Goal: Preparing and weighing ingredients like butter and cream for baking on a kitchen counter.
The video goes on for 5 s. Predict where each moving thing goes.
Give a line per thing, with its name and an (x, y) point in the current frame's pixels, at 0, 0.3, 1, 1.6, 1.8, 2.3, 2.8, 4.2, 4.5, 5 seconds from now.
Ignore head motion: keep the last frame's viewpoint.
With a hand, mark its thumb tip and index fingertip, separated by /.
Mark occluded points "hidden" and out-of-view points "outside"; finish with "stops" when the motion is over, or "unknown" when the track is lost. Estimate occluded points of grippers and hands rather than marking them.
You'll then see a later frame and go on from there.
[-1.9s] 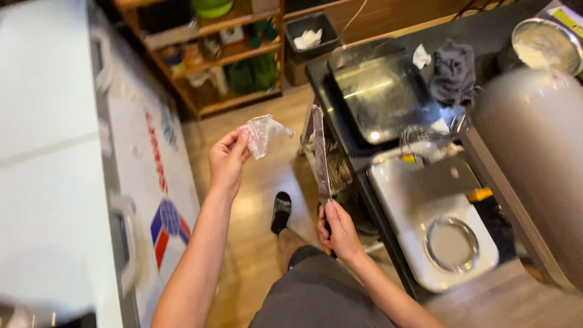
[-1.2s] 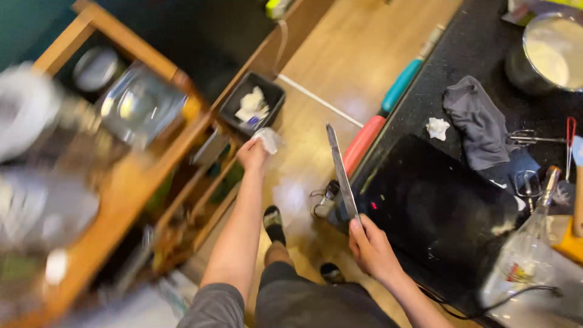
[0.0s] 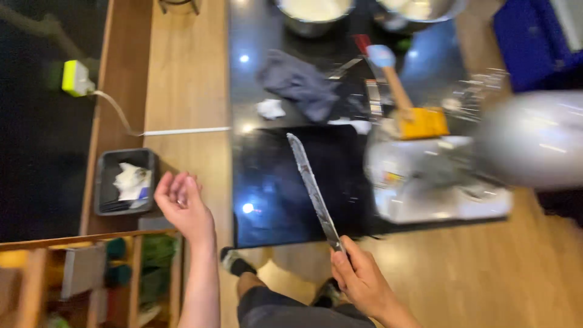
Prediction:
long knife with black handle: (316, 196) (564, 259) outside outside outside outside outside outside outside outside
left hand: (190, 183)/(169, 177) (544, 263)/(513, 230) outside (525, 69)/(512, 71) (497, 32)/(484, 36) outside outside outside outside outside
right hand: (334, 253)/(336, 265) outside/(531, 311) outside outside outside outside outside outside outside outside

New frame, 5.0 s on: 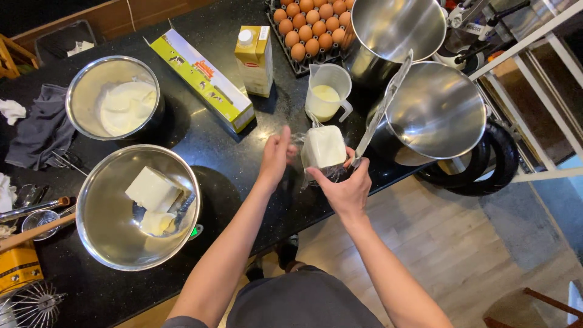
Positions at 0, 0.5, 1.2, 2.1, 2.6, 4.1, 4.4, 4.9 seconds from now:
long knife with black handle: (380, 111) (383, 122) (372, 117) (396, 121) (385, 107) (319, 121) (314, 122) (318, 125)
long white cream cheese block: (324, 149) (327, 148) (323, 149) (328, 145) (324, 150) (304, 159) (298, 160) (299, 161)
clear plastic wrap sheet: (310, 164) (308, 156) (309, 159) (308, 140) (316, 128) hidden hidden hidden
long green and white cardboard box: (202, 80) (202, 80) (202, 80) (202, 80) (202, 80) (202, 80) (202, 80) (223, 105)
left hand: (293, 135)/(293, 135) (287, 128)/(295, 134) (296, 130)/(294, 136) (345, 178)/(314, 115) (340, 164)/(315, 129) (321, 181)/(311, 149) (265, 159)/(247, 141) (264, 146)/(220, 142)
right hand: (310, 169)/(348, 156) (313, 162)/(347, 155) (312, 174)/(347, 151) (351, 163)/(362, 157) (346, 155)/(348, 144) (308, 182)/(316, 139) (305, 181)/(313, 139) (303, 183)/(313, 142)

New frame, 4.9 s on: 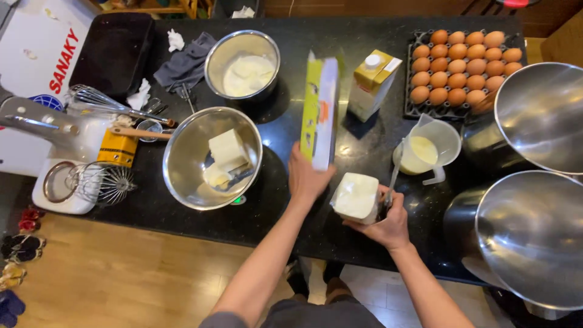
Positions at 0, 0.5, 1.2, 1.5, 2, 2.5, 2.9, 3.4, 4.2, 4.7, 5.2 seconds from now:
long knife with black handle: (394, 176) (430, 244) outside outside outside outside (400, 191) (396, 238) (372, 193) outside outside
long white cream cheese block: (356, 198) (381, 260) outside outside outside outside (485, 316) (458, 283) (451, 266) (505, 270) (510, 274)
long green and white cardboard box: (319, 111) (323, 244) (330, 220) (363, 249) (375, 280) (388, 293) (395, 306) (399, 296) (391, 290) (411, 297) (425, 290)
left hand: (332, 166)/(297, 141) (267, 265)/(271, 233) (396, 238)/(436, 220) (384, 284)/(415, 267) (339, 289)/(347, 244) (390, 277)/(391, 242) (424, 320)/(422, 231) (429, 307)/(427, 216) (419, 291)/(411, 213) (427, 298)/(423, 216) (442, 303)/(424, 216)
right hand: (346, 220)/(380, 189) (360, 283)/(400, 264) outside outside outside outside/(572, 317) outside/(549, 284) (543, 309)/(532, 261) (475, 313)/(537, 234) (555, 273)/(573, 253) (521, 278)/outside

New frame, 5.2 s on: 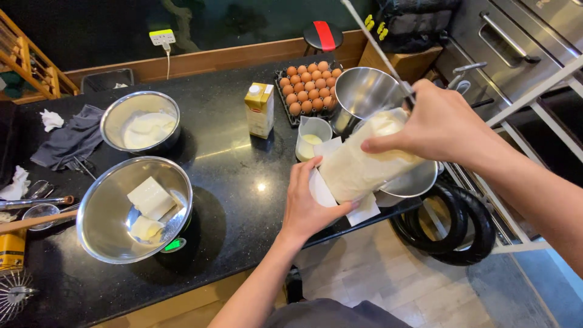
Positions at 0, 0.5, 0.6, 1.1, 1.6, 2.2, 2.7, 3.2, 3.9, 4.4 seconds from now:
long knife with black handle: (381, 55) (305, 98) (317, 83) (398, 99) (398, 102) (383, 105) (373, 150) (344, 179) (293, 167) (207, 153)
long white cream cheese block: (369, 159) (342, 180) (336, 188) (334, 191) hidden hidden hidden hidden hidden hidden
long green and white cardboard box: (339, 196) (342, 192) (340, 188) (339, 186) (347, 181) (336, 183) (275, 181) (284, 191) (279, 172) (279, 178)
left hand: (353, 205)/(320, 157) (357, 208)/(316, 159) (355, 216)/(315, 161) (348, 214)/(312, 159) (352, 194)/(337, 152) (350, 206)/(332, 147) (315, 217)/(343, 193) (331, 240)/(344, 224) (307, 214)/(304, 188) (71, 253)/(76, 251)
right hand: (370, 153)/(413, 110) (321, 164)/(367, 137) (335, 156)/(373, 139) (364, 166)/(380, 160) (359, 171)/(379, 161) (347, 178)/(363, 169) (332, 198)/(346, 198) (335, 228)/(347, 220) (291, 216)/(302, 208) (202, 200)/(216, 201)

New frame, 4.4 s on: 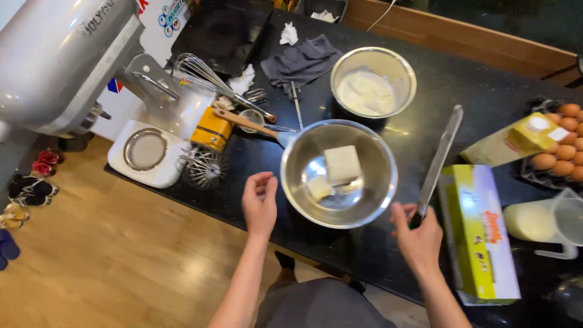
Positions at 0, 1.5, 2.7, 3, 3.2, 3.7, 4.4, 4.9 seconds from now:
long knife with black handle: (436, 166) (431, 169) (439, 193) (442, 195) (453, 199) (460, 170) (455, 195) (413, 199)
wide steel bowl with cheese and butter chunks: (339, 173) (338, 169) (358, 170) (361, 169) (377, 162) (397, 132) stops
left hand: (277, 181)/(277, 179) (293, 123)/(293, 127) (286, 128)/(284, 130) (289, 127)/(287, 128) (299, 153)/(294, 143) (297, 172)/(293, 156) (250, 88)/(245, 84) (270, 88)/(267, 85)
right hand: (397, 208)/(406, 216) (377, 194)/(390, 206) (383, 209)/(394, 216) (388, 208)/(395, 211) (399, 205)/(406, 211) (412, 174)/(425, 183) (401, 204)/(406, 218) (369, 220)/(377, 228)

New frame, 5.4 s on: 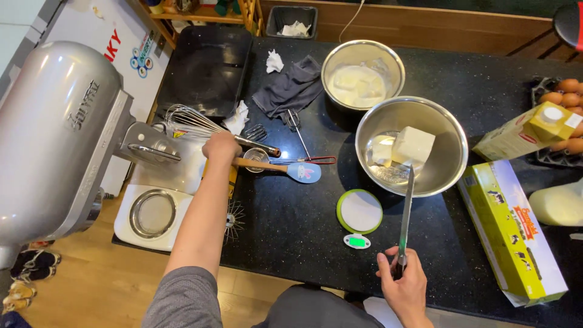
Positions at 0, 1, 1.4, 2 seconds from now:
long knife with black handle: (405, 217) (357, 196) (359, 203) hidden
small green lime: hidden (293, 255) (276, 230) hidden
crumpled beige paper wad: (252, 172) (318, 232) (298, 217) (283, 74)
left hand: (233, 155)/(229, 147) (309, 252)/(311, 237) (293, 226)/(292, 223) (291, 60)/(275, 60)
right hand: (380, 256)/(390, 253) (333, 253)/(344, 236) (346, 252)/(354, 243) unknown

